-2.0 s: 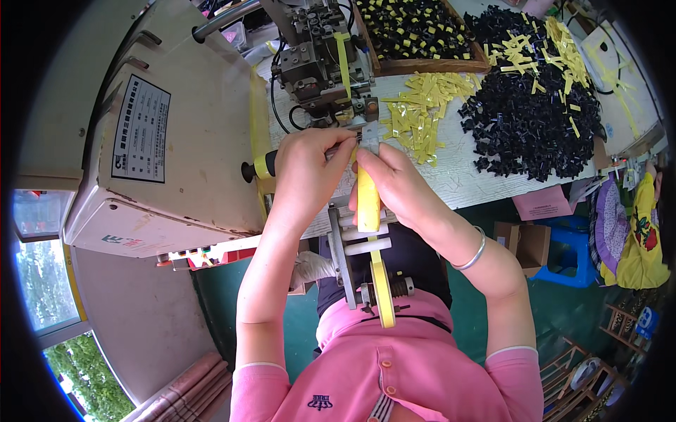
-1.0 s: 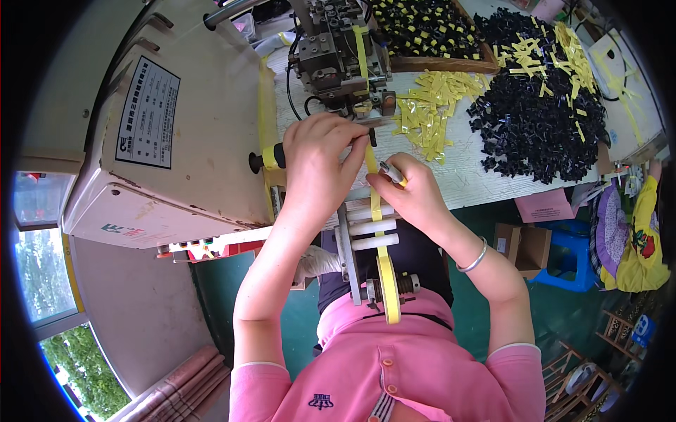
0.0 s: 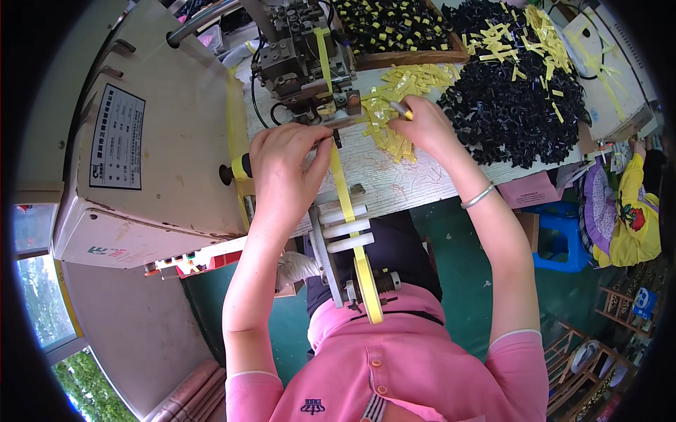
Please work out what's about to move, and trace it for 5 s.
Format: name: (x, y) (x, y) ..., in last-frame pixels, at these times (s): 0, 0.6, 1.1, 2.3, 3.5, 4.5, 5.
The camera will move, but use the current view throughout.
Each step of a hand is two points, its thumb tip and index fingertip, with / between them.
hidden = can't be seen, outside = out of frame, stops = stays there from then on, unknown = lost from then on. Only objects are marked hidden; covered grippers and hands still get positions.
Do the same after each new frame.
yellow-handled utility knife: (402, 110) (444, 105) (406, 146) (376, 154) (382, 150) (378, 129) (376, 142)
short yellow strip with wire lead: hidden (402, 119) (360, 148) (351, 160) (345, 156) (335, 132) hidden
left hand: (323, 142)/(323, 135) (335, 148)/(330, 138) (351, 147)/(350, 147) (320, 151)/(328, 133) (327, 133)/(322, 136) (332, 139)/(330, 137) (339, 145)/(334, 137)
right hand: (394, 122)/(405, 116) (413, 112)/(412, 110) (372, 164)/(368, 156) (353, 164)/(354, 163) (352, 157)/(348, 153) (359, 132)/(359, 135) (354, 138)/(358, 139)

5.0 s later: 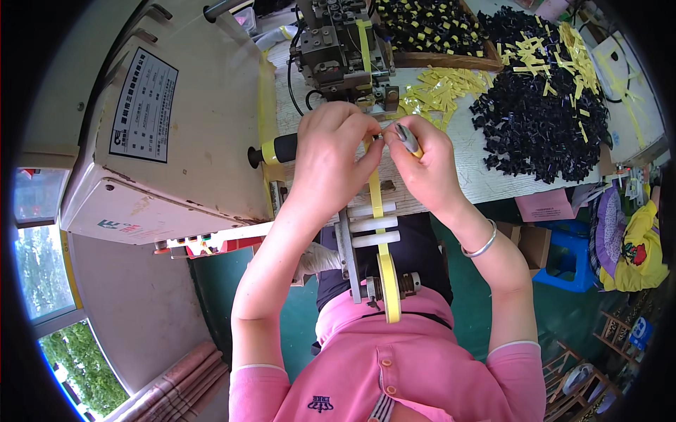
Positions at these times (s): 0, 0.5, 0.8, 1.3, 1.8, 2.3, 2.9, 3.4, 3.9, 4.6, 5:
yellow-handled utility knife: (409, 141) (401, 182) (395, 195) (394, 197) (428, 158) (415, 159) (399, 161) (459, 49) (468, 97) (400, 111) (423, 122)
black plastic bobbin: (377, 136) (373, 132) (372, 133) (370, 134) (370, 135) (367, 136) (363, 134) hidden hidden hidden hidden
left hand: (372, 141)/(369, 132) (365, 144)/(360, 138) (363, 144)/(358, 140) (347, 123)/(340, 137) (370, 161)/(365, 123) (364, 158)/(364, 124) (342, 146)/(339, 128) (335, 147)/(330, 133) (330, 147)/(325, 134) (364, 144)/(366, 124) (358, 141)/(347, 123)
right hand: (388, 136)/(391, 137) (397, 162)/(386, 180) (383, 159)/(380, 181) (384, 155)/(374, 179) (416, 165)/(418, 151) (416, 165)/(406, 145) (385, 162)/(387, 138) (453, 49)/(457, 34) (475, 100)/(476, 102) (371, 115)/(376, 125) (390, 127)/(387, 121)

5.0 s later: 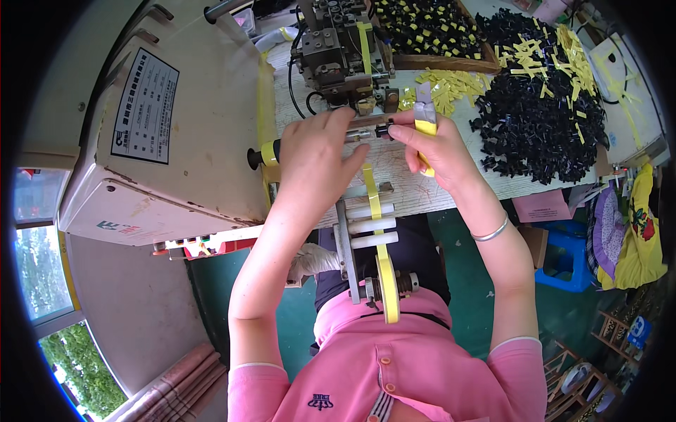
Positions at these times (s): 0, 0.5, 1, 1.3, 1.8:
yellow-handled utility knife: (425, 123) (417, 138) (404, 136) (426, 85) (416, 41)
black plastic bobbin: (383, 130) (376, 133) (366, 133) stops
right hand: (392, 128)/(388, 122) (387, 134)/(382, 127) (376, 135)/(375, 126) (396, 84)/(391, 90) (382, 33)/(374, 31)

